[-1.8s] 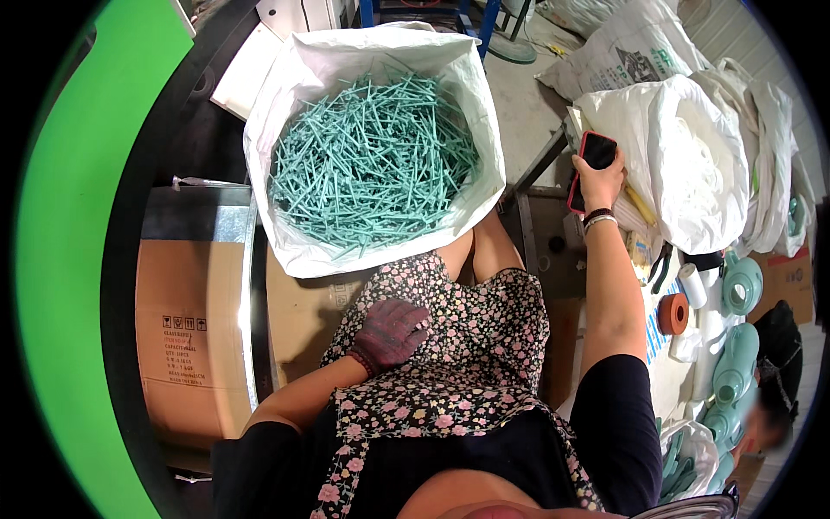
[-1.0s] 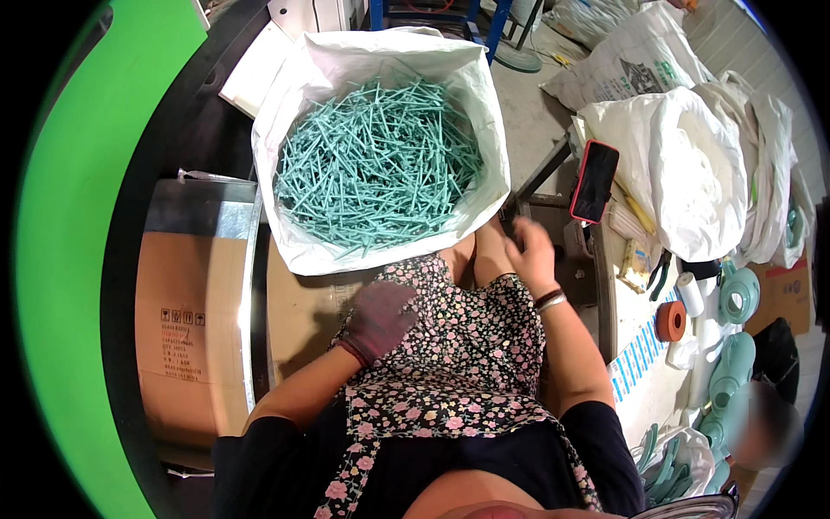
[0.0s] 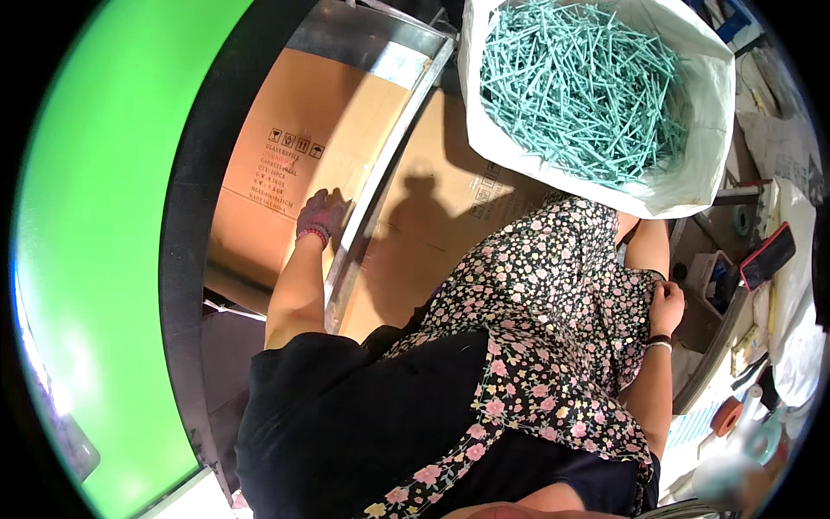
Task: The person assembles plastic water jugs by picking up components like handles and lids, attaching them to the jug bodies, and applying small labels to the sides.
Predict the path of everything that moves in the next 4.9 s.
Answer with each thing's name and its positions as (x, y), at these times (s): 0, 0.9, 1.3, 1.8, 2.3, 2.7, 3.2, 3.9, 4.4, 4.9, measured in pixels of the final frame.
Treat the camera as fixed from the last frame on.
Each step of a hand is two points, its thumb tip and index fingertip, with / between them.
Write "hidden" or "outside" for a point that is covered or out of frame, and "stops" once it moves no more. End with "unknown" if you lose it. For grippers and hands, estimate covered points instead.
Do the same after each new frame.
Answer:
teal plastic jug body: hidden (244, 182) (318, 92) (370, 84) (382, 63) (570, 172) (655, 369) (648, 343) (740, 287) (712, 259)
teal plastic sprue stick: hidden hidden hidden hidden hidden (700, 247) (633, 397) (644, 422) (697, 361) (697, 317)
left hand: (346, 203)/(325, 189) (348, 212)/(345, 210) (302, 143)/(315, 149) (325, 101)/(329, 110) (331, 112)/(328, 89) (382, 187)/(384, 152) (626, 283)/(642, 239) (587, 287)/(624, 260) (643, 225)/(698, 232) (632, 230)/(677, 237)
right hand: (661, 283)/(664, 286) (662, 281)/(665, 284) (675, 324)/(672, 326) (654, 403)/(652, 403) (667, 337)/(666, 334) (707, 267)/(692, 229) (649, 419)/(718, 389) (618, 408)/(643, 404) (694, 377)/(721, 347) (689, 304)/(690, 293)

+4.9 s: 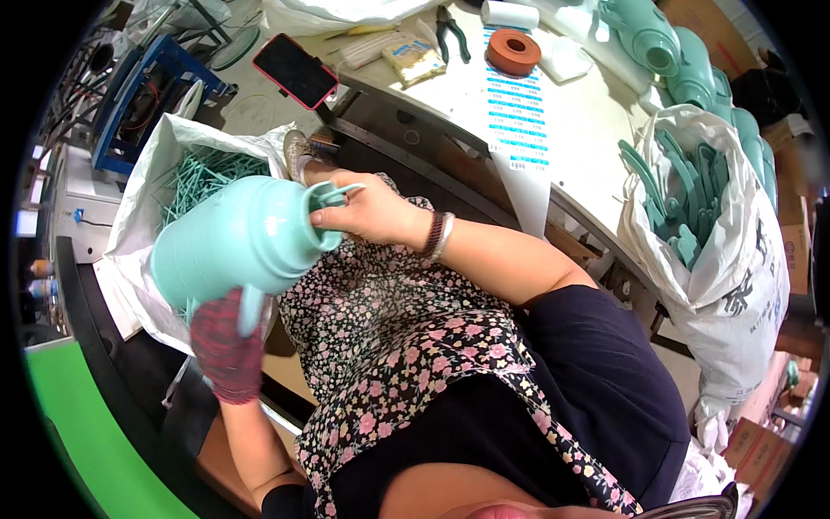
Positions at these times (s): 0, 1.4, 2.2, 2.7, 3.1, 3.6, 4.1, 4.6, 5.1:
teal plastic jug body: (244, 241) (302, 228) (320, 307) (264, 341) (294, 337) (310, 318) (323, 325) (393, 359) (300, 292)
translucent white sealing ring: hidden hidden hidden (278, 174) (317, 261) (321, 292) hidden hidden hidden
left hand: (249, 316)/(234, 290) (411, 310)/(410, 303) (310, 371)/(277, 356) (337, 363)/(251, 295) (353, 362)/(305, 300) (357, 357)/(312, 325) (364, 367)/(338, 340) (344, 386)/(372, 353) (231, 351)/(230, 330)
right hand: (315, 222)/(316, 209) (302, 179)/(271, 136) outside (297, 184)/(277, 116) (343, 259)/(295, 229) (384, 317)/(356, 308) (398, 345)/(375, 337) (388, 330)/(382, 311) (488, 130)/(480, 100)

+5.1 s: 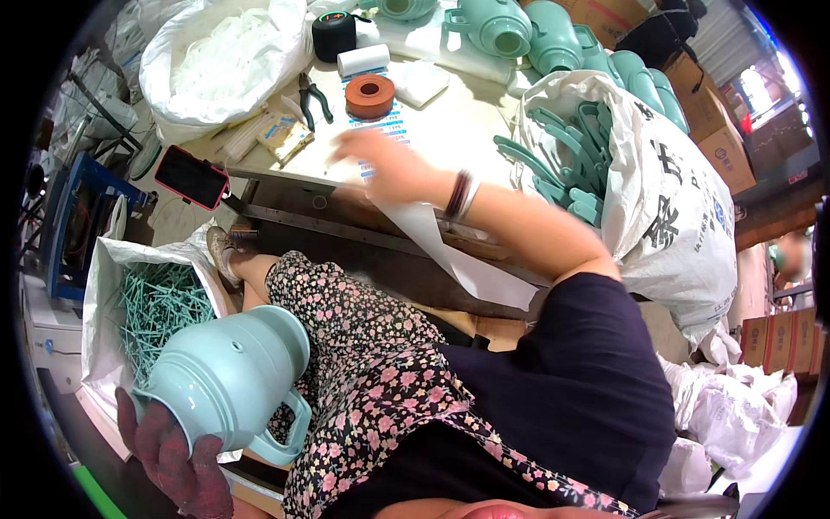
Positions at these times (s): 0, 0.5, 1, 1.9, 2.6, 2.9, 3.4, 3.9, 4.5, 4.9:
teal plastic jug body: (227, 376) (241, 369) (223, 391) (217, 414) (259, 382) (264, 374) (212, 383) (266, 110) outside outside
curved teal carry handle: hidden hidden hidden (115, 245) (146, 291) (151, 296) (108, 311) hidden hidden hidden
left hand: (196, 437)/(186, 419) (206, 406)/(196, 402) (215, 426)/(200, 424) (157, 343)/(110, 306) (191, 386)/(183, 363) (202, 376)/(193, 354) (159, 384)/(159, 366) (233, 391)/(218, 385) (253, 435)/(241, 434) (263, 422)/(254, 423)
right hand: (348, 185)/(333, 161) (545, 178)/(555, 180) (552, 158)/(556, 156) (177, 328)/(151, 330) (211, 304)/(217, 305) (230, 294)/(226, 295) (224, 347)/(184, 266) (448, 14)/(409, 12) outside (285, 180)/(286, 188)

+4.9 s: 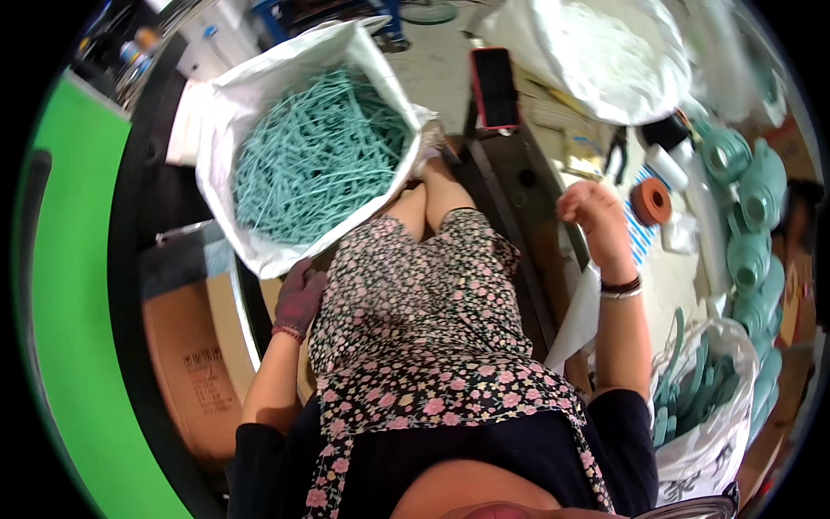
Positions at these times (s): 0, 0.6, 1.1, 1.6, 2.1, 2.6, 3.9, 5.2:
left hand: (320, 278)/(308, 267) (323, 332)/(321, 330) (328, 338)/(323, 336) (320, 343)/(313, 342) (338, 348)/(335, 348) (346, 352)/(347, 349) (351, 347)/(352, 346) (253, 357)/(250, 365)
right hand: (579, 192)/(571, 195) (470, 273)/(471, 251) (472, 270)/(473, 250) (473, 270)/(474, 251) (472, 269)/(473, 250) (472, 268)/(473, 250) (473, 269)/(474, 250) (489, 264)/(487, 245)

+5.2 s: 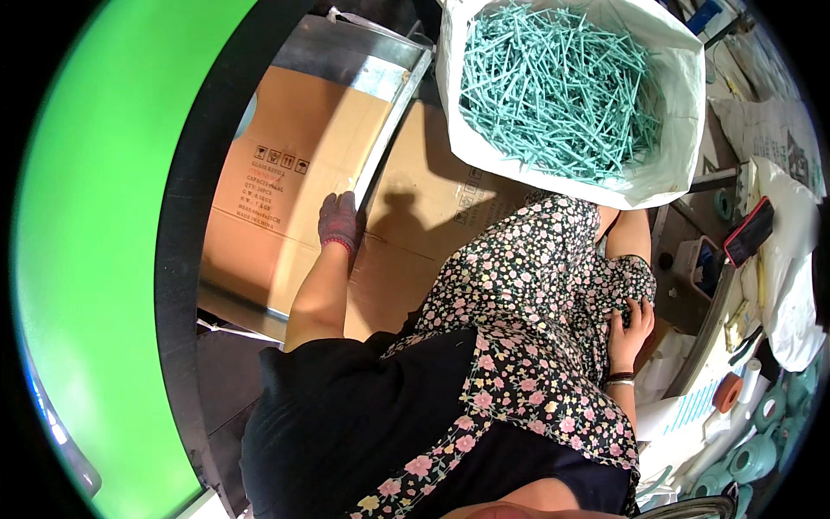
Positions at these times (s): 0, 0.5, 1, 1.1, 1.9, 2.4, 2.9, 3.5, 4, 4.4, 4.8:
teal plastic jug body: (246, 114) (246, 114) (246, 114) (246, 114) (283, 73) (483, 97) (674, 358) (644, 329) (701, 272) (674, 247) (649, 19)
teal plastic sprue stick: hidden hidden hidden hidden hidden hidden (680, 362) (673, 347) (696, 361) (657, 329) hidden
left hand: (349, 195)/(335, 197) (367, 186)/(356, 180) (383, 172)/(364, 161) (388, 151)/(368, 140) (292, 90)/(264, 88) (354, 225)/(348, 160) (618, 291)/(684, 227) (611, 277)/(633, 254) (642, 291)/(688, 298) (618, 294)/(656, 298) outside
right hand: (618, 314)/(631, 301) (620, 322)/(633, 308) (630, 325)/(645, 310) (645, 332)/(660, 320) (638, 385)/(639, 384) (675, 327)/(675, 304) (667, 403)/(727, 383) (636, 388)/(654, 378) (684, 366)/(712, 353) (659, 306)/(660, 301) (673, 385)/(687, 384)

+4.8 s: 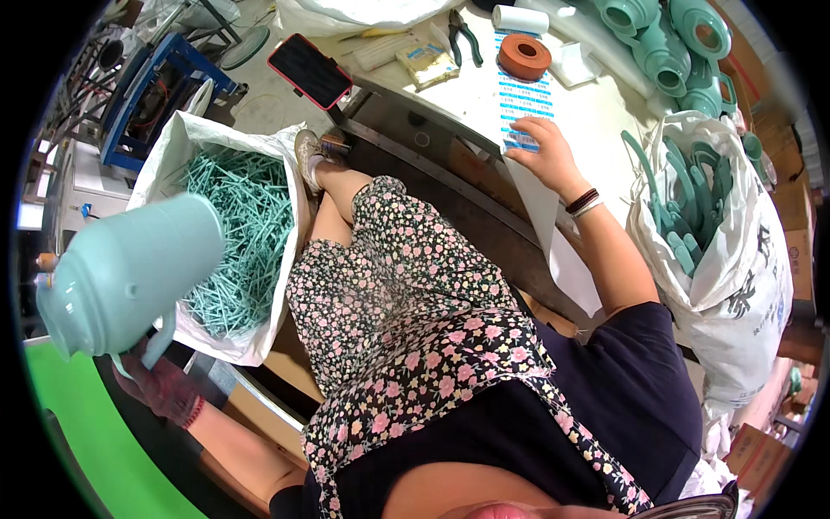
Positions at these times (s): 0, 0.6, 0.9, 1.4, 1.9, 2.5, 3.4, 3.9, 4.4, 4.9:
teal plastic jug body: (132, 272) (250, 259) (302, 230) (252, 247) (288, 314) (317, 300) (326, 318) (327, 350) (395, 296) (343, 281)
curved teal carry handle: hidden hidden hidden hidden hidden hidden hidden (658, 179) (608, 150) (559, 100)
small blue and white barcode label: hidden (464, 127) (297, 196) (250, 228) hidden hidden hidden hidden hidden hidden
left hand: (125, 358)/(115, 332) (344, 306)/(342, 303) (402, 309)/(400, 300) (361, 316)/(358, 308) (317, 371)/(282, 348) (343, 343)/(285, 274) (363, 370)/(343, 313) (229, 328)/(215, 313) (273, 291)/(260, 261) (262, 275)/(235, 233)
right hand: (512, 149)/(514, 126) (478, 135)/(466, 110) (310, 182)/(281, 140) (321, 149)/(327, 104) outside (352, 297)/(333, 290) (412, 338)/(413, 328) (485, 186)/(478, 165) (628, 117)/(622, 109) (539, 157)/(553, 139)

